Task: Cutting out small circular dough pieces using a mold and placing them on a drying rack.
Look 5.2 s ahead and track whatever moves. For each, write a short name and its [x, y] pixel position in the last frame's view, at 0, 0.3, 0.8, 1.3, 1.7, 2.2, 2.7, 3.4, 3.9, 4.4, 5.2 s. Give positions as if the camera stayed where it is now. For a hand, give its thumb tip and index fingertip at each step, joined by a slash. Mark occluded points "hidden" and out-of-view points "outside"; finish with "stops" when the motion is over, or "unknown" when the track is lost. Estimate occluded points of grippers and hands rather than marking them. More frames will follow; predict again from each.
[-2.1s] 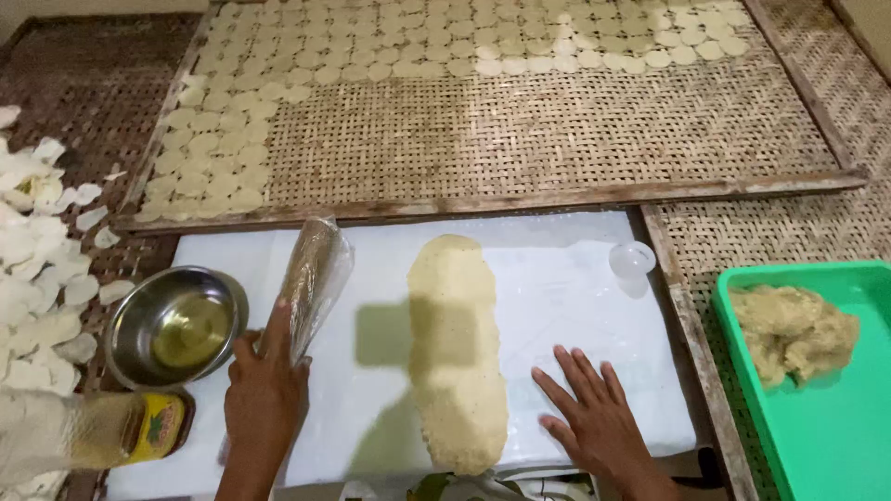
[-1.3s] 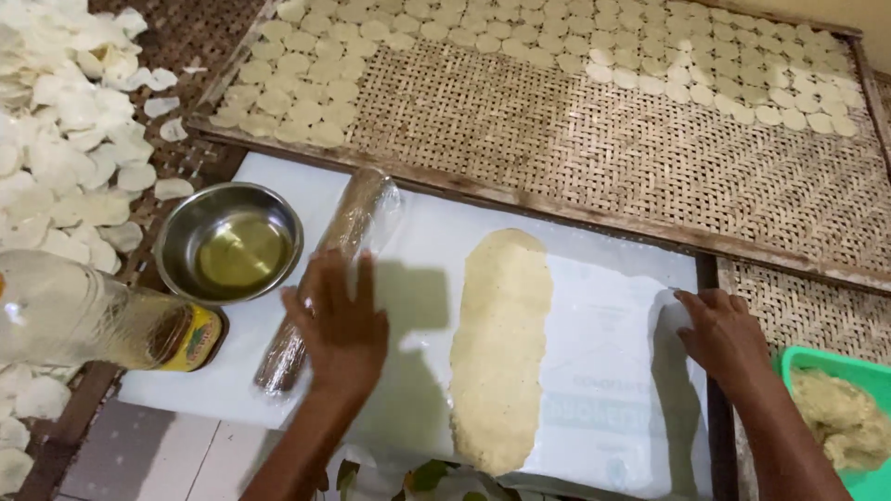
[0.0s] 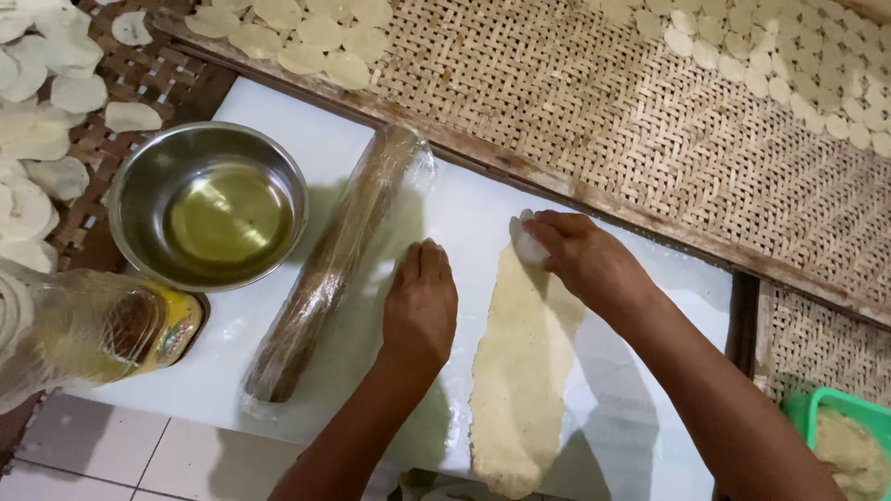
small translucent round plastic mold: [529, 241] [530, 241] [536, 242] [552, 248] [644, 258] [597, 283] [580, 269] [578, 268] [584, 269] [655, 307] [654, 330]
left hand: [436, 284]/[432, 246] [434, 297]/[431, 249] [438, 297]/[435, 248] [440, 288]/[442, 249] [432, 305]/[437, 259] [435, 306]/[440, 258] [437, 304]/[448, 255] [436, 306]/[446, 253] [436, 316]/[453, 264] [424, 320]/[438, 256] [423, 321]/[441, 259]
right hand: [543, 268]/[529, 223] [542, 269]/[527, 221] [536, 269]/[534, 217] [549, 270]/[541, 221] [629, 276]/[633, 227] [596, 305]/[590, 252] [585, 295]/[578, 245] [583, 294]/[576, 246] [579, 296]/[586, 245] [648, 330]/[664, 285] [565, 237]/[570, 233]

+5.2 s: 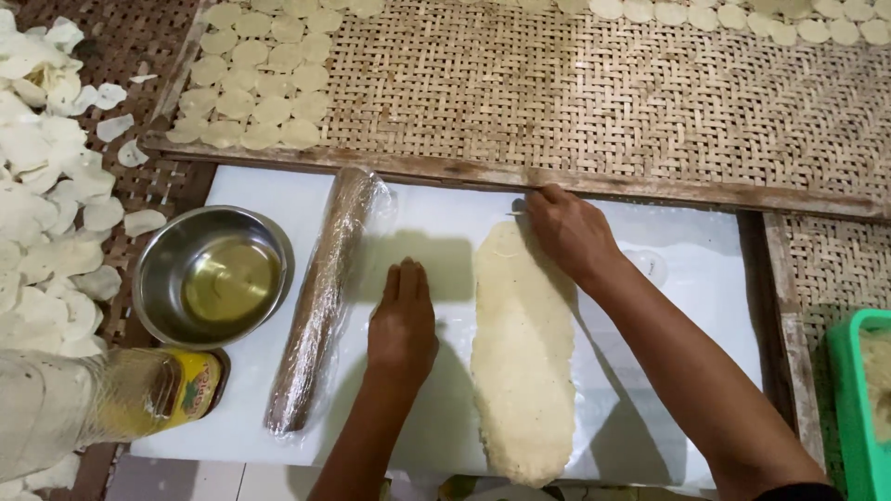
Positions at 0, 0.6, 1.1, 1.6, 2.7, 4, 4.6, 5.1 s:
small round dough piece: hidden [547, 247] [547, 247] [552, 247] [474, 301] [376, 71] [362, 49] [363, 41]
small dough scrap: [523, 217] [602, 243] hidden hidden [614, 250] stops
left hand: [418, 324]/[415, 265] [419, 323]/[416, 263] [416, 318]/[416, 263] [438, 339]/[420, 267] [458, 278]/[470, 279] [423, 208]/[419, 164] [437, 195]/[423, 172] [443, 193]/[428, 173]
right hand: [526, 215]/[532, 210] [638, 235]/[622, 223] [570, 233]/[556, 222] [556, 244]/[563, 230] [496, 330]/[480, 315] [395, 65]/[387, 60] [383, 39]/[371, 36] [381, 34]/[372, 30]

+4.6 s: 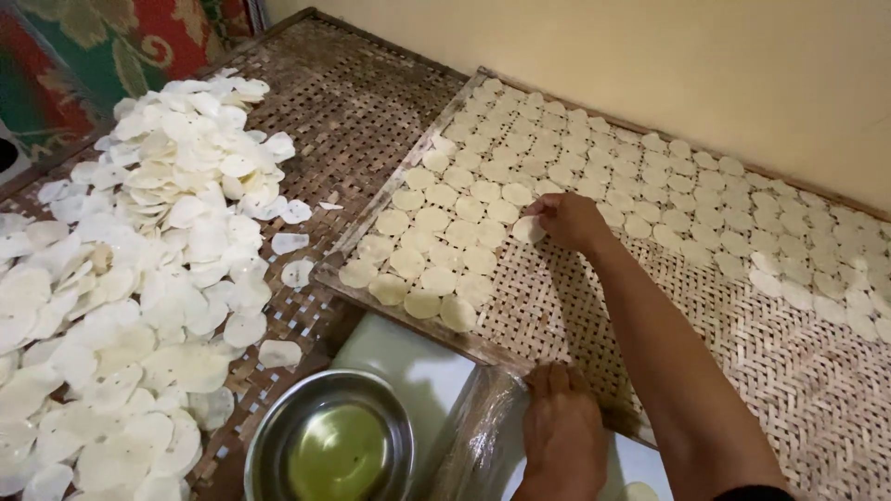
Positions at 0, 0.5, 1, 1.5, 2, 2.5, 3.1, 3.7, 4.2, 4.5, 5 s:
small round dough piece: [528, 230] [534, 227] [539, 222] [548, 204] stops
small round dough piece: [640, 493] [640, 493] [640, 493] [640, 493] [640, 493] [667, 493] [667, 500] [677, 459] outside [638, 493] outside
left hand: [584, 416]/[569, 380] [587, 412]/[569, 379] [592, 410]/[573, 373] [580, 419]/[598, 381] outside outside outside outside outside outside/[634, 494] outside
right hand: [543, 221]/[531, 215] [543, 218]/[535, 212] [555, 205]/[545, 205] [692, 346]/[697, 345] outside/[709, 479] [685, 491]/[689, 479] outside/[675, 486] [702, 464]/[690, 450] outside outside [713, 496]/[674, 476]

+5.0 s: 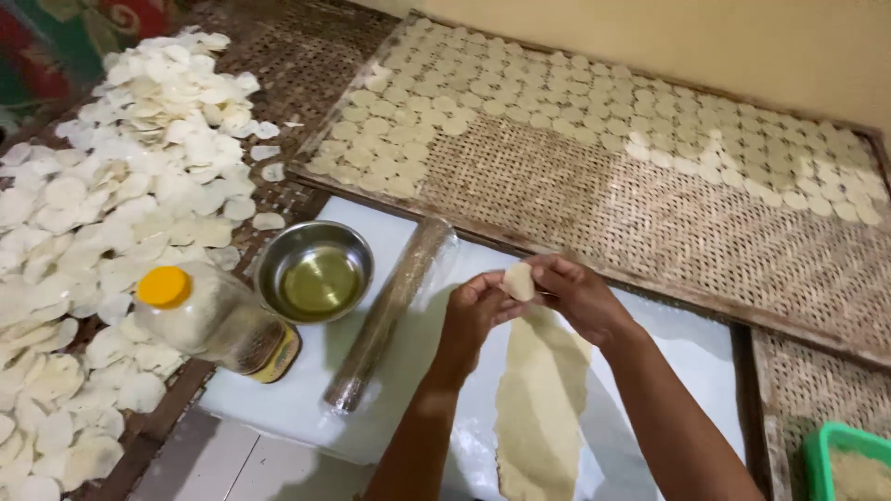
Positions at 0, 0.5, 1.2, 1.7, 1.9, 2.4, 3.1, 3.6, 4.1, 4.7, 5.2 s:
small translucent round plastic mold: [642, 372] [642, 372] [642, 372] [642, 372] [642, 372] [642, 372] [642, 372] [609, 334] [552, 321] [546, 320] [544, 321]
small round dough piece: [519, 281] [487, 198] [448, 146] [449, 147] [446, 144] [452, 138] stops
left hand: [505, 285]/[520, 279] [486, 302]/[491, 284] [491, 307]/[492, 291] [490, 309]/[489, 291] [490, 310]/[488, 290] [478, 310]/[478, 291] [482, 305]/[494, 285] [486, 331]/[498, 311] [488, 336]/[500, 311] stops
right hand: [540, 267]/[524, 267] [498, 194]/[492, 190] [459, 139]/[453, 137] [457, 136]/[450, 132] [453, 133]/[448, 129] [473, 131]/[466, 124] [684, 319]/[677, 315] [615, 349]/[614, 307] [559, 341]/[545, 299] [563, 336]/[535, 301] [562, 335]/[547, 304]

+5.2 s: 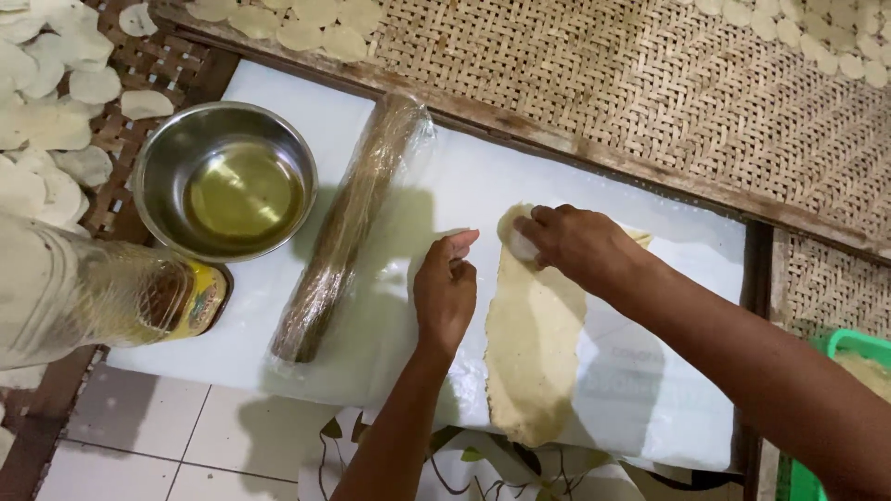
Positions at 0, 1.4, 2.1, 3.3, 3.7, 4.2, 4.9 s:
small translucent round plastic mold: [522, 239] [573, 182] [579, 201] stops
small round dough piece: hidden [537, 247] [538, 245] [575, 220] [520, 223] [497, 176] [484, 96]
left hand: [463, 267]/[471, 235] [518, 227]/[530, 215] [506, 231]/[522, 207] [475, 285]/[491, 271] [503, 220]/[516, 249] [469, 177]/[500, 178] [456, 177]/[477, 162]
right hand: [543, 260]/[528, 222] [606, 225]/[573, 188] [547, 232]/[533, 221] [587, 215]/[574, 208] [549, 229]/[543, 212] [550, 211]/[538, 162] [501, 87]/[490, 76]

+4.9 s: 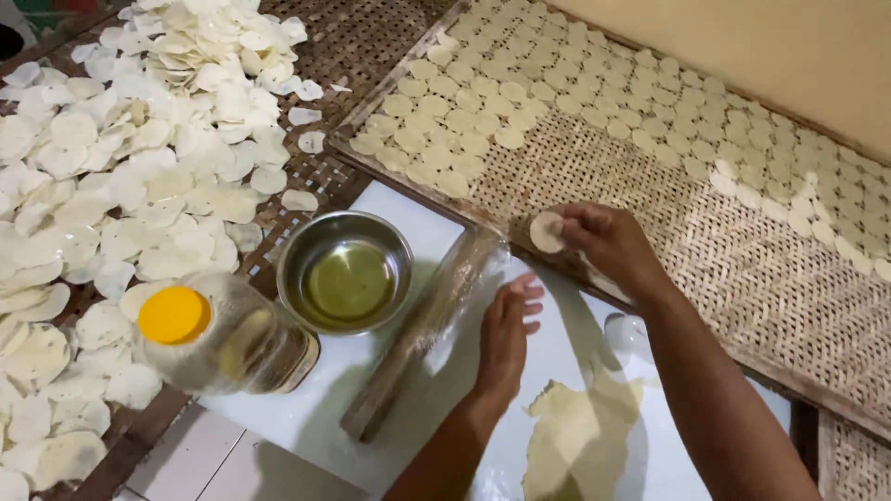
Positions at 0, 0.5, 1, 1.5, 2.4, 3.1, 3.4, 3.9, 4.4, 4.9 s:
small translucent round plastic mold: [625, 334] [625, 334] [625, 334] [625, 334] [625, 334] [629, 346] [634, 371] [614, 382] [607, 388] [608, 393]
small round dough piece: [548, 232] [499, 165] [499, 157] [497, 157] [515, 161] [515, 161] [515, 161] [515, 161] hidden hidden
long flat dough sheet: [582, 445] [582, 445] [582, 445] [582, 445] [582, 445] [582, 445] [582, 445] [582, 445] [582, 445] [571, 465]
left hand: [517, 288]/[534, 278] [532, 308]/[544, 300] [535, 320]/[547, 309] [533, 317]/[542, 306] [550, 372]/[562, 357] [552, 396]/[562, 361] [531, 401]/[546, 373] [532, 391]/[539, 385] [528, 390]/[530, 391] [534, 350]/[543, 340]
right hand: [562, 227]/[554, 217] [512, 160]/[499, 155] [513, 156]/[500, 146] [508, 155]/[508, 149] [688, 357]/[685, 342] [646, 373]/[640, 328] [651, 403]/[640, 347] [631, 414]/[614, 366] [618, 411]/[610, 364] [621, 416]/[611, 369]

